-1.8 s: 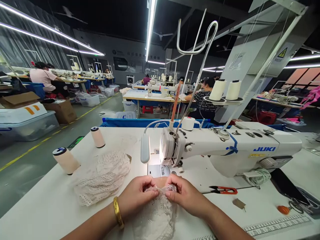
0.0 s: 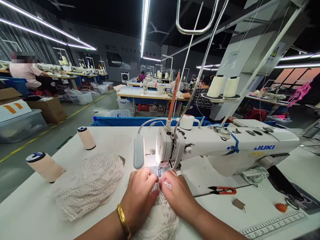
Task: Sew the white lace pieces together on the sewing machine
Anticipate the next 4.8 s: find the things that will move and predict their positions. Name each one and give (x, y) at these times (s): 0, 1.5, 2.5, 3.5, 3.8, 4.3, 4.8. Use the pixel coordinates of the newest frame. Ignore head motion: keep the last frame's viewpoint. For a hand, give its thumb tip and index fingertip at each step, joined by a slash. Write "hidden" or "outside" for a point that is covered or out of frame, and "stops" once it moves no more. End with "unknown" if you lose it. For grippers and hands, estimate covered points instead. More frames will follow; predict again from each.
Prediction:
white lace piece: (160, 213) (161, 205) (162, 203) (162, 179) (162, 180) (161, 188) (162, 191)
left hand: (155, 186)/(156, 187) (157, 190)/(162, 189) (159, 233)/(163, 200) (159, 179)/(156, 187) (161, 180)/(157, 188) (165, 187)/(156, 198) (164, 198)/(165, 206)
right hand: (164, 182)/(163, 186) (170, 180)/(161, 181) (168, 216)/(161, 194) (169, 176)/(162, 179) (167, 176)/(163, 181) (165, 190)/(167, 195) (162, 208)/(175, 205)

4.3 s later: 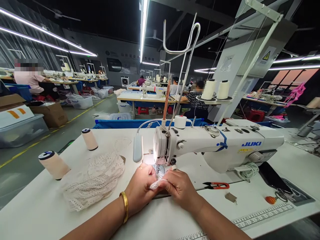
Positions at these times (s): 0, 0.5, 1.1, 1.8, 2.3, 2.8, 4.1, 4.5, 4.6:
white lace piece: (158, 183) (159, 185) (159, 177) (157, 174) (158, 176) (156, 169) (154, 165) stops
left hand: (162, 182)/(154, 192) (161, 191)/(162, 199) (158, 182)/(161, 189) (159, 172)/(155, 184) (154, 187)/(158, 196) (154, 181)/(158, 186) (152, 177)/(157, 181) (152, 176)/(156, 178) (152, 177)/(154, 174)
right hand: (161, 182)/(164, 188) (159, 199)/(171, 197) (160, 188)/(169, 190) (167, 174)/(160, 177) (170, 192)/(160, 195) (170, 184)/(159, 183) (169, 179)/(158, 179) (168, 178)/(158, 177) (168, 178)/(158, 176)

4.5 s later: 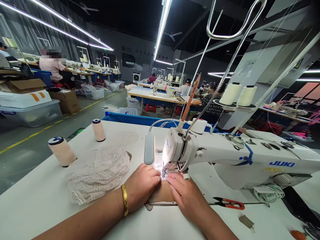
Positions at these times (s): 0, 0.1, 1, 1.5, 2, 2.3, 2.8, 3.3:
white lace piece: (161, 168) (161, 169) (163, 199) (165, 198) (166, 187) (165, 182) (163, 175) (160, 168)
left hand: (158, 178)/(162, 181) (158, 179)/(160, 177) (158, 183)/(159, 191) (160, 187)/(161, 194) (161, 190)/(165, 196) (160, 201)/(163, 211) (160, 188)/(159, 199) (159, 177)/(162, 184)
right hand: (175, 184)/(164, 180) (175, 184)/(164, 179) (176, 193)/(170, 200) (178, 191)/(172, 198) (179, 192)/(168, 193) (175, 201)/(170, 208) (175, 191)/(165, 192) (178, 186)/(165, 179)

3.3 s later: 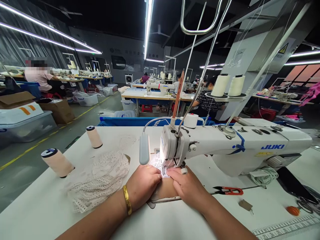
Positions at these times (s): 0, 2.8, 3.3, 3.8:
pile of white lace pieces: (98, 181) (98, 181) (103, 168) (94, 165)
peach thread cone: (58, 163) (56, 150) (67, 145) (67, 145)
left hand: (160, 176)/(163, 182) (84, 152)/(86, 137) (107, 178)/(117, 164) (146, 174)/(149, 176)

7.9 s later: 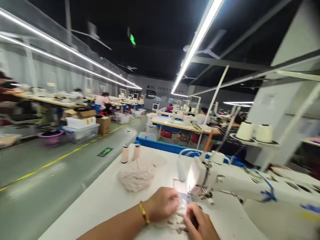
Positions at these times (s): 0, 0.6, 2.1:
white lace piece: (177, 217) (181, 212) (187, 220)
left hand: (177, 208)/(175, 208) (186, 199)/(179, 205) (188, 209)/(189, 219)

